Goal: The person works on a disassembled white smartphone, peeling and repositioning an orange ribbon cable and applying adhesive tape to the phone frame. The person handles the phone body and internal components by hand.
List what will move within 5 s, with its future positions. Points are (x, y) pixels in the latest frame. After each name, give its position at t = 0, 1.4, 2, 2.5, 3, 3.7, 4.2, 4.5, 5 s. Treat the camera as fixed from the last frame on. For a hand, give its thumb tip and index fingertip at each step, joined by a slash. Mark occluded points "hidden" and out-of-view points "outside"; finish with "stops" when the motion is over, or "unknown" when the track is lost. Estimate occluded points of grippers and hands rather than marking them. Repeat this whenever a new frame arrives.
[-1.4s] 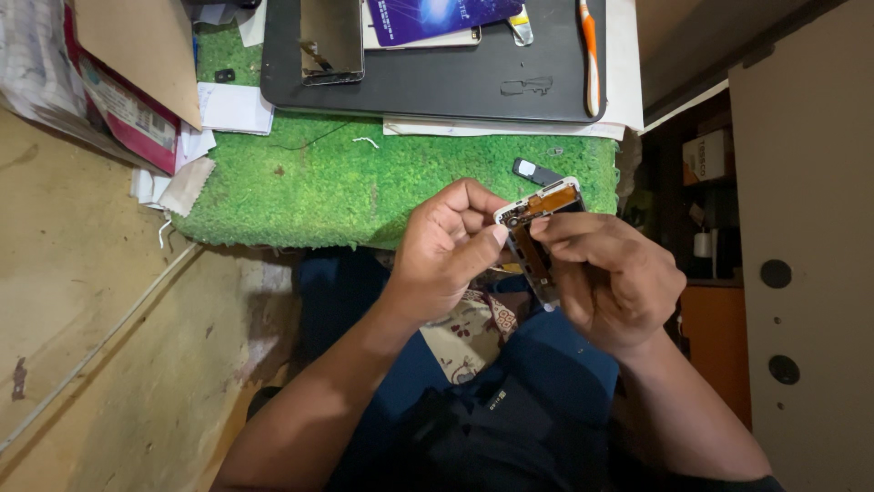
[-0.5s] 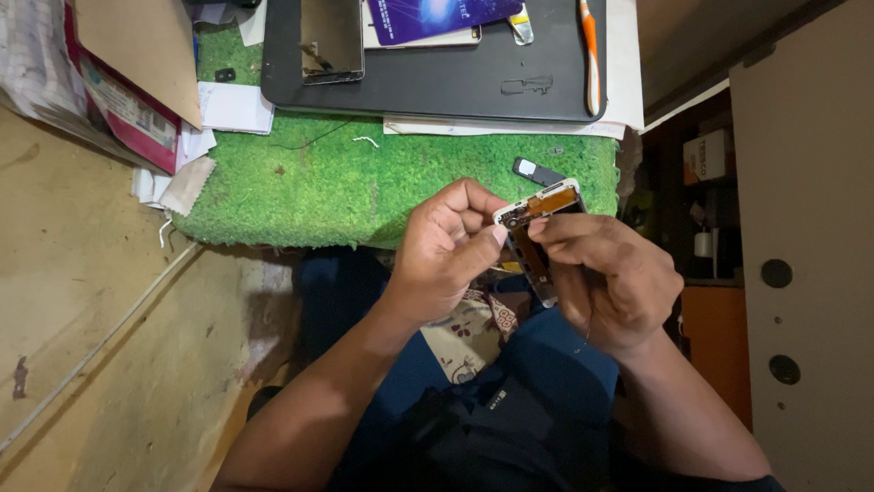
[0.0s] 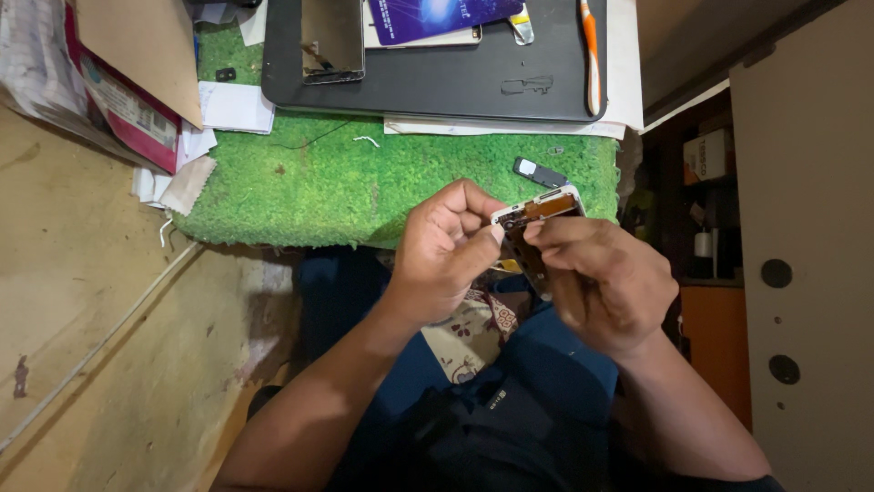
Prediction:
right hand: (556, 237)/(561, 247) (553, 232)/(562, 248) (537, 239)/(546, 251) (552, 234)/(554, 248) (558, 232)/(569, 248) (559, 230)/(575, 249) (557, 230)/(569, 248) (548, 235)/(557, 248) (542, 239)/(550, 253)

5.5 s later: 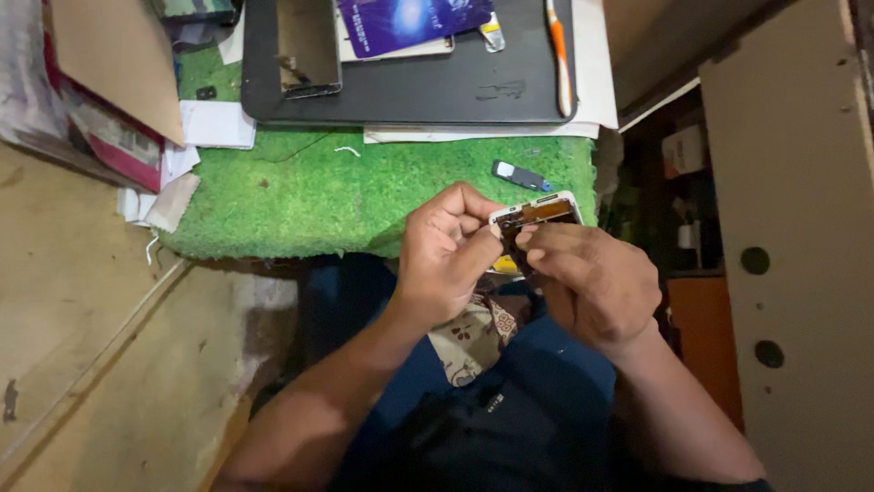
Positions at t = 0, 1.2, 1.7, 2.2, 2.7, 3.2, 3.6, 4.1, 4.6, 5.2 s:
white disassembled smartphone frame: (542, 239) (751, 457) outside outside outside outside outside outside outside outside
left hand: (501, 229)/(502, 222) (731, 406)/(741, 408) outside outside outside outside outside outside outside outside
right hand: (539, 242)/(541, 246) (752, 471)/(791, 462) outside outside outside outside outside outside outside outside

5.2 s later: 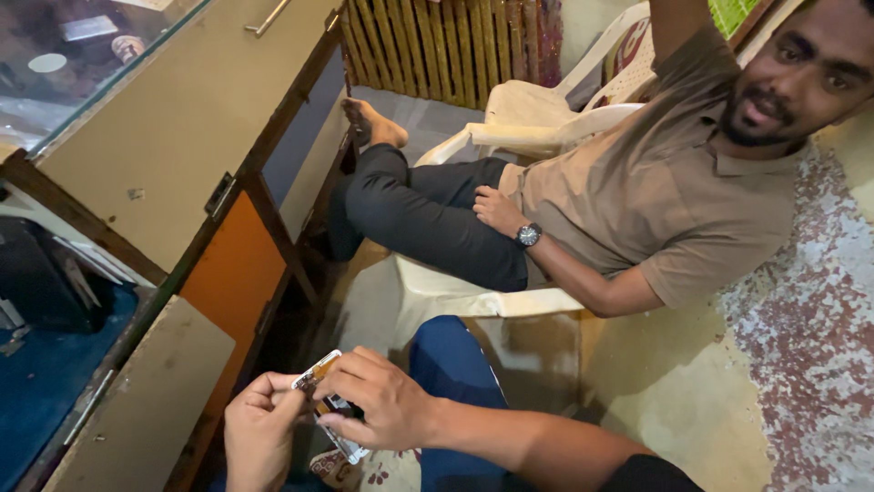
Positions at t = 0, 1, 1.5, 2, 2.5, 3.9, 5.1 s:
white disassembled smartphone frame: (336, 405) (228, 480) outside outside outside outside outside
left hand: (301, 388)/(306, 383) outside/(159, 488) outside outside outside outside outside
right hand: (324, 424)/(321, 395) (249, 453)/(213, 435) outside outside outside outside outside

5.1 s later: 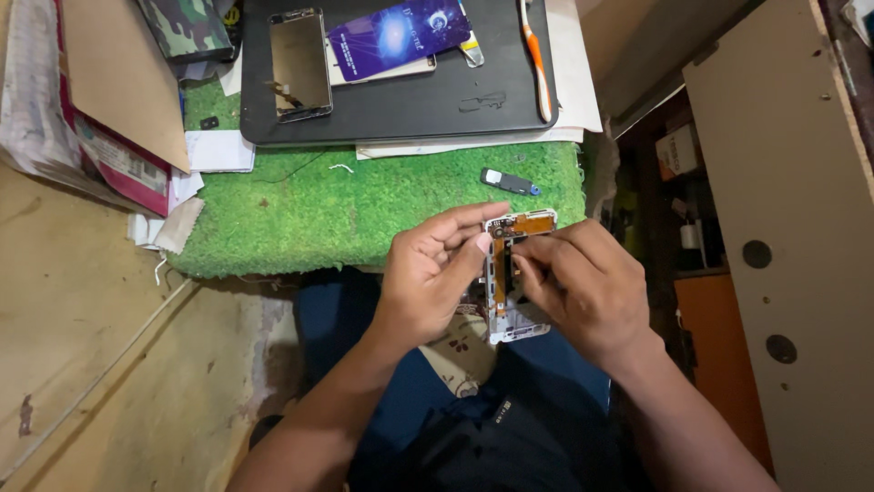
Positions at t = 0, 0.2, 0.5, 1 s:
left hand: (487, 241)/(506, 205) (487, 247)/(507, 212) (496, 257)/(515, 224) (500, 261)/(517, 229)

